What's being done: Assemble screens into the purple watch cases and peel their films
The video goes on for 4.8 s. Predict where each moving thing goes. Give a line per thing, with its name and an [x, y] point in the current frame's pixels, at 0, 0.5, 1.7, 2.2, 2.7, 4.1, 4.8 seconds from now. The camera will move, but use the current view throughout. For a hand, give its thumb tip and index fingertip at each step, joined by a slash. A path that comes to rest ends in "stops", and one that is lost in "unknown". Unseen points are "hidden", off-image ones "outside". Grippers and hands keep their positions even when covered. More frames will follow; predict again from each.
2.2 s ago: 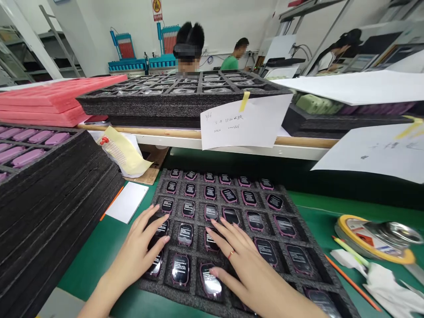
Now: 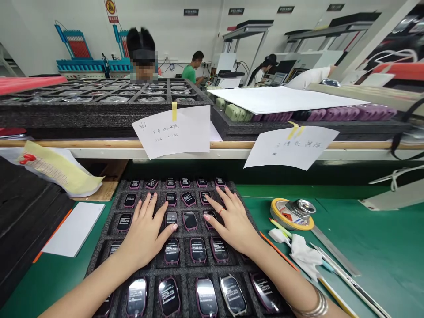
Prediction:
left hand: [173, 224]/[167, 203] [168, 229]/[174, 213] [186, 206]/[187, 193] [192, 198]/[185, 180] [172, 205]/[168, 187] [145, 200]/[134, 184] [138, 196]/[131, 181]
right hand: [205, 215]/[205, 196] [218, 208]/[221, 190] [219, 189]/[219, 179] [214, 193]/[218, 178] [200, 193]/[202, 180] [172, 201]/[175, 185] [241, 219]/[239, 196]

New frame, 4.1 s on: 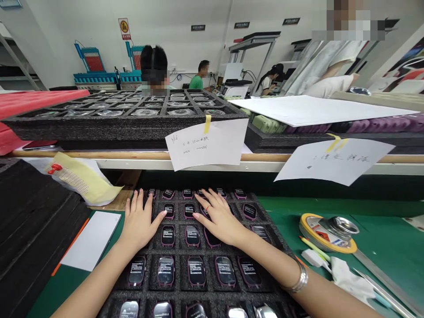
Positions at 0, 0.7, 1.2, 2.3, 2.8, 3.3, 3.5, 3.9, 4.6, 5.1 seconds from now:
orange plastic pry stick: hidden hidden hidden [302, 262] outside outside outside outside outside outside
purple watch case with screen: [237, 314] [237, 314] [237, 314] [237, 314] outside outside outside outside outside hidden
cream watch case with screen: [265, 313] [265, 313] [265, 313] [265, 313] [265, 313] [265, 313] [265, 313] hidden hidden outside
left hand: [163, 210]/[151, 193] [157, 206]/[148, 189] [155, 206]/[145, 189] outside outside outside outside outside outside outside
right hand: [193, 213]/[194, 195] [277, 239]/[270, 211] [314, 275]/[304, 241] [324, 283]/[317, 281] outside outside [291, 317]/outside [270, 314]/outside outside outside

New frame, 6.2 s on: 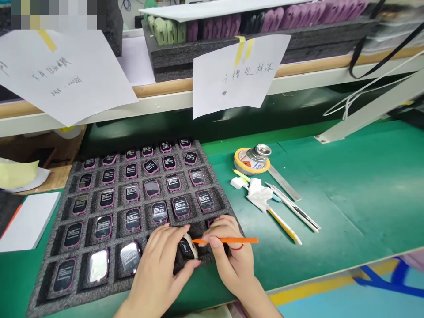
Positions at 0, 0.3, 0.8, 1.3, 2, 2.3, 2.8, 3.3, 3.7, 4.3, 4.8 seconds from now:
orange plastic pry stick: [225, 240] [223, 240] [271, 222] [269, 228] [258, 228] [259, 229] [255, 231] [248, 215] [248, 215] [240, 207] [296, 160]
cream watch case with screen: [188, 247] [189, 247] [197, 235] hidden hidden hidden hidden hidden hidden hidden hidden
left hand: [191, 256]/[188, 228] [191, 255]/[191, 230] [206, 252]/[216, 232] [224, 248]/[228, 234] [218, 243]/[217, 219] [219, 246]/[219, 220] [215, 245]/[218, 220] [211, 243]/[218, 224] [216, 249]/[224, 229] [216, 248]/[226, 225] [215, 245]/[226, 226]
right hand: [212, 235]/[205, 244] [209, 236]/[203, 245] [265, 215]/[249, 219] [262, 218]/[246, 228] [249, 221]/[235, 231] [250, 223]/[235, 234] [244, 224]/[229, 236] [254, 197]/[259, 207] [270, 192]/[267, 196] [242, 212]/[235, 208] [284, 167]/[280, 156]

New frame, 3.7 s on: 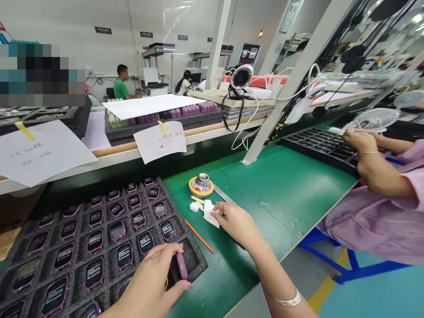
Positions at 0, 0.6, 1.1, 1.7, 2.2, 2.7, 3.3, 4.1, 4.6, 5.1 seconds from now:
orange plastic pry stick: [199, 237] [195, 229] [206, 186] [213, 178] [203, 258] [202, 278] [201, 286] [205, 278] [206, 278] [203, 282]
left hand: [179, 278]/[184, 253] [180, 276]/[186, 249] [178, 273]/[185, 250] [178, 272]/[184, 245] stops
right hand: [216, 212]/[216, 215] [202, 235]/[196, 232] [207, 190]/[209, 183] [209, 170]/[205, 177] [195, 253]/[192, 261] [190, 264]/[186, 268] [190, 268]/[184, 268] [194, 264]/[188, 270] [192, 265]/[189, 270] [190, 268]/[185, 271]

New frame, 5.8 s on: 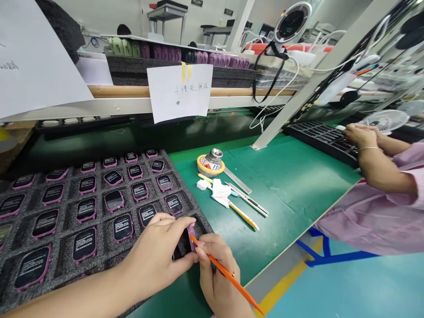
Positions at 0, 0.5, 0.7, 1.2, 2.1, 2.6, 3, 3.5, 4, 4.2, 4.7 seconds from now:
orange plastic pry stick: [227, 275] [228, 270] [224, 270] [227, 264] [240, 251] [237, 256] [231, 251] [227, 258] [222, 205] [210, 221] [210, 221]
small white wipe: [202, 185] [202, 185] [202, 185] [202, 185] [202, 185] [202, 185] [202, 185] [202, 185] [202, 185] [202, 185] [217, 154]
left hand: [192, 248]/[195, 221] [194, 251]/[195, 222] [193, 251]/[195, 222] [193, 253]/[196, 224] [194, 252]/[196, 225] [193, 253]/[197, 225] [193, 252]/[196, 224] [193, 253]/[196, 224] [190, 251]/[200, 231] [189, 253]/[197, 228] [189, 255]/[196, 233]
right hand: [202, 246]/[196, 249] [204, 243]/[199, 247] [202, 245]/[198, 248] [205, 242]/[200, 247] [209, 238]/[204, 248] [208, 239]/[203, 249] [207, 240]/[203, 250] [203, 243]/[199, 250] [215, 210]/[228, 229] [206, 192]/[211, 200] [217, 157]/[214, 154]

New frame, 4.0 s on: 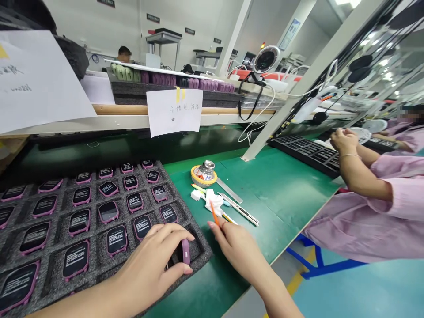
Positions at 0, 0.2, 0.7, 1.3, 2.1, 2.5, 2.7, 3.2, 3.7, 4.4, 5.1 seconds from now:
orange plastic pry stick: [215, 215] [203, 225] stops
small white wipe: [196, 194] [196, 194] [211, 166] [198, 219] [183, 247] [189, 258] [187, 244] [190, 250] [190, 253] [200, 256] [201, 254]
left hand: [186, 263]/[195, 242] [185, 266]/[192, 239] [185, 267]/[191, 245] [187, 268]/[191, 238] [191, 265]/[194, 249] [191, 264]/[194, 249] [191, 262]/[193, 253] [190, 263]/[195, 252] [189, 265]/[196, 242] [188, 260]/[197, 246] [184, 262]/[194, 239]
right hand: [210, 221]/[222, 240] [201, 203]/[206, 211] [210, 169]/[208, 167] [195, 216]/[195, 215] [192, 248]/[185, 251] [194, 247]/[188, 249] [194, 245]/[190, 249] [195, 243]/[189, 248] [195, 248]/[192, 250] [191, 247]/[195, 253] [202, 246]/[207, 253]

